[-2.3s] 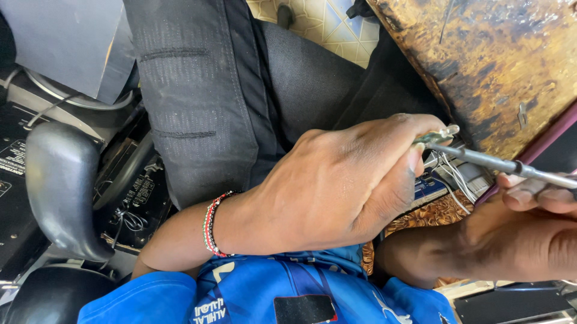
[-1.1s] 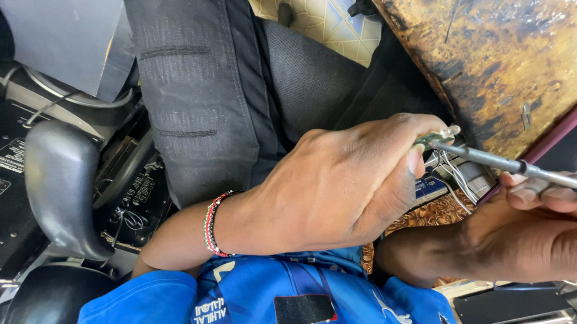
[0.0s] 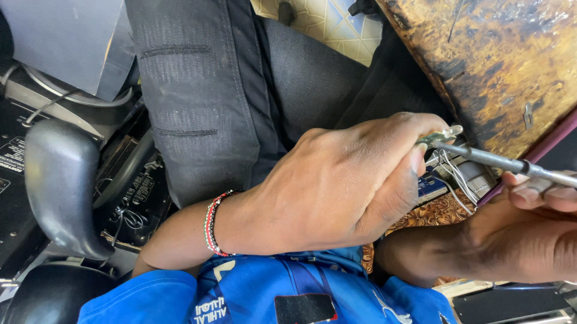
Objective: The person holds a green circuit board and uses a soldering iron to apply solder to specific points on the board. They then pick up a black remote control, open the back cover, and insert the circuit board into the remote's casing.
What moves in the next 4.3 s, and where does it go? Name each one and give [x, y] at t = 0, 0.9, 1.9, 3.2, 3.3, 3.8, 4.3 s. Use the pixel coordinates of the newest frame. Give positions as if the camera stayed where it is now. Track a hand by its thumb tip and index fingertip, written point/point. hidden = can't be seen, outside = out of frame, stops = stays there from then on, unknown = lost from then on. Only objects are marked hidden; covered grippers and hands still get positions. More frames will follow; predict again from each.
green circuit board with brown back: [437, 137] [437, 137] [441, 141] [437, 160] [437, 160] [438, 160] [430, 162]
soldering iron: [525, 167] [524, 169] [522, 165] [517, 233] [511, 231] [512, 227] [535, 230]
left hand: [416, 160]/[439, 130] [413, 156]/[438, 128] [412, 163]/[439, 134] [415, 176]/[445, 149] [416, 175]/[446, 150] [415, 174]/[449, 150] [403, 183]/[442, 156]
right hand: outside/[553, 200] outside/[551, 201] outside/[550, 198] [570, 315]/[539, 294] outside/[530, 280] [568, 316]/[533, 287] outside/[544, 278]

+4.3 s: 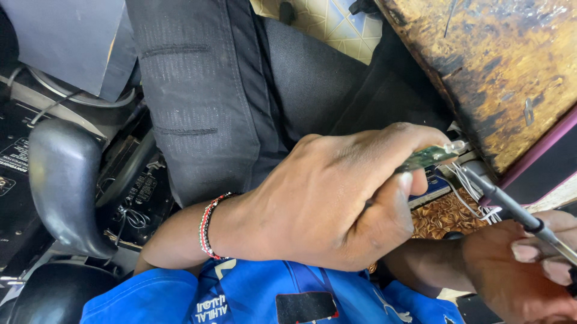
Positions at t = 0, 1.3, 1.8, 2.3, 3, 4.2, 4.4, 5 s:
green circuit board with brown back: [427, 157] outside outside outside outside outside outside outside
left hand: [400, 178]/[440, 152] outside outside outside outside outside outside outside

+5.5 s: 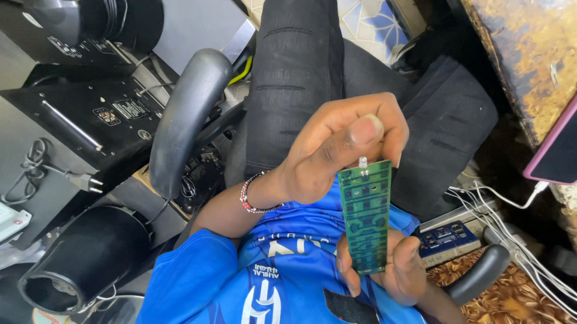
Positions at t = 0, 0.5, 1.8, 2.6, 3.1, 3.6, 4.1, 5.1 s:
green circuit board with brown back: [366, 218] [369, 221] [386, 209] [387, 208] [385, 207] [384, 200] [382, 209] [362, 198]
left hand: [372, 125]/[394, 161] [380, 131]/[390, 169] [342, 122]/[403, 153] [370, 136]/[398, 153] [366, 134]/[395, 151] [374, 115]/[397, 135] [379, 142]/[398, 149] [369, 122]/[384, 127]
right hand: [414, 237]/[340, 269] [413, 244]/[338, 275] [380, 238]/[429, 208] [378, 235]/[426, 203] [373, 231]/[424, 206] [375, 229]/[424, 203] [374, 229]/[427, 212] [360, 226]/[405, 200]

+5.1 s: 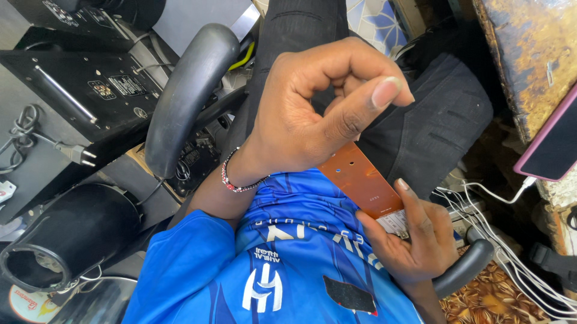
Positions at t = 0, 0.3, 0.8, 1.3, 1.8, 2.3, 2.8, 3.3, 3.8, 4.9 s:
green circuit board with brown back: [362, 184] [362, 185] [408, 181] [412, 202] [410, 218] [409, 218] [408, 215] [407, 214] [397, 200] outside
left hand: [393, 88]/[402, 99] [393, 90]/[401, 101] [364, 67]/[408, 88] [352, 110]/[403, 122] [349, 116]/[401, 137] [351, 119]/[399, 138] [352, 113]/[396, 134] [354, 116]/[396, 134] [366, 104]/[398, 120] outside
right hand: [359, 211]/[404, 187] [360, 213]/[404, 188] [431, 211]/[367, 203] [434, 226]/[366, 234] [433, 242]/[367, 254] [434, 243]/[366, 255] [429, 242]/[365, 250] [429, 243]/[363, 249] [424, 221]/[358, 232] outside/[571, 138]

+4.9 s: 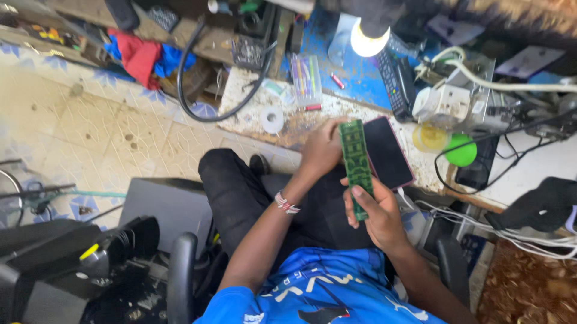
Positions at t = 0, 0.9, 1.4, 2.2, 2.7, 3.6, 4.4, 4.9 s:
green circuit board with brown back: [358, 169] [374, 196] [355, 173] [356, 179] [346, 189] [330, 187] [328, 188] [316, 179]
black remote control casing with keypad: [394, 88] [372, 86] [313, 152] [318, 179] [322, 183] [326, 191] [325, 193] [314, 185]
left hand: [342, 126]/[348, 120] [372, 91]/[367, 84] [312, 160]/[319, 143] [321, 180]/[332, 158] [323, 175]/[331, 158] [319, 177]/[330, 156] [321, 182]/[339, 166] [320, 182]/[324, 157]
right hand: [355, 188]/[343, 182] [362, 217]/[362, 197] [338, 197]/[363, 171] [336, 210]/[360, 181] [366, 210]/[351, 187] [325, 213]/[345, 193] [321, 214]/[344, 194] [330, 219]/[326, 207]

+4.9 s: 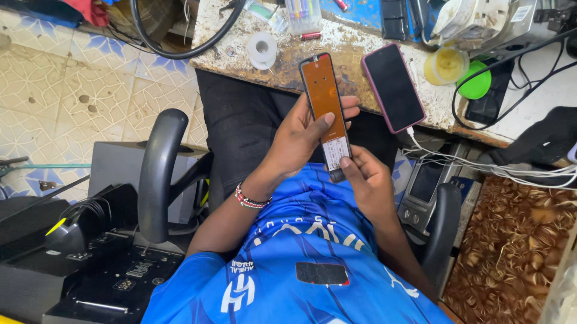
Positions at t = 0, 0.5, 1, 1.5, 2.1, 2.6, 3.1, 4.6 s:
green circuit board with brown back: [326, 112] [331, 112] [313, 110] [301, 101] [315, 109] [320, 115] [319, 115] hidden
black remote control casing with keypad: [326, 118] [331, 118] [314, 117] [302, 108] [314, 116] [319, 123] [319, 122] [350, 123]
black battery cover: [394, 19] [394, 19] [394, 19] outside [367, 94] [350, 106] [345, 112] hidden
left hand: [334, 113]/[337, 83] [339, 121]/[344, 83] [319, 112]/[317, 78] [309, 104]/[309, 71] [318, 113]/[329, 81] [325, 119]/[337, 85] [324, 122]/[333, 87] [329, 143]/[362, 94]
right hand: [342, 160]/[335, 147] [341, 159]/[331, 158] [367, 122]/[374, 107] [379, 12]/outside [389, 69]/[374, 64] [349, 115]/[353, 93] [353, 120]/[344, 98] [368, 123]/[378, 80]

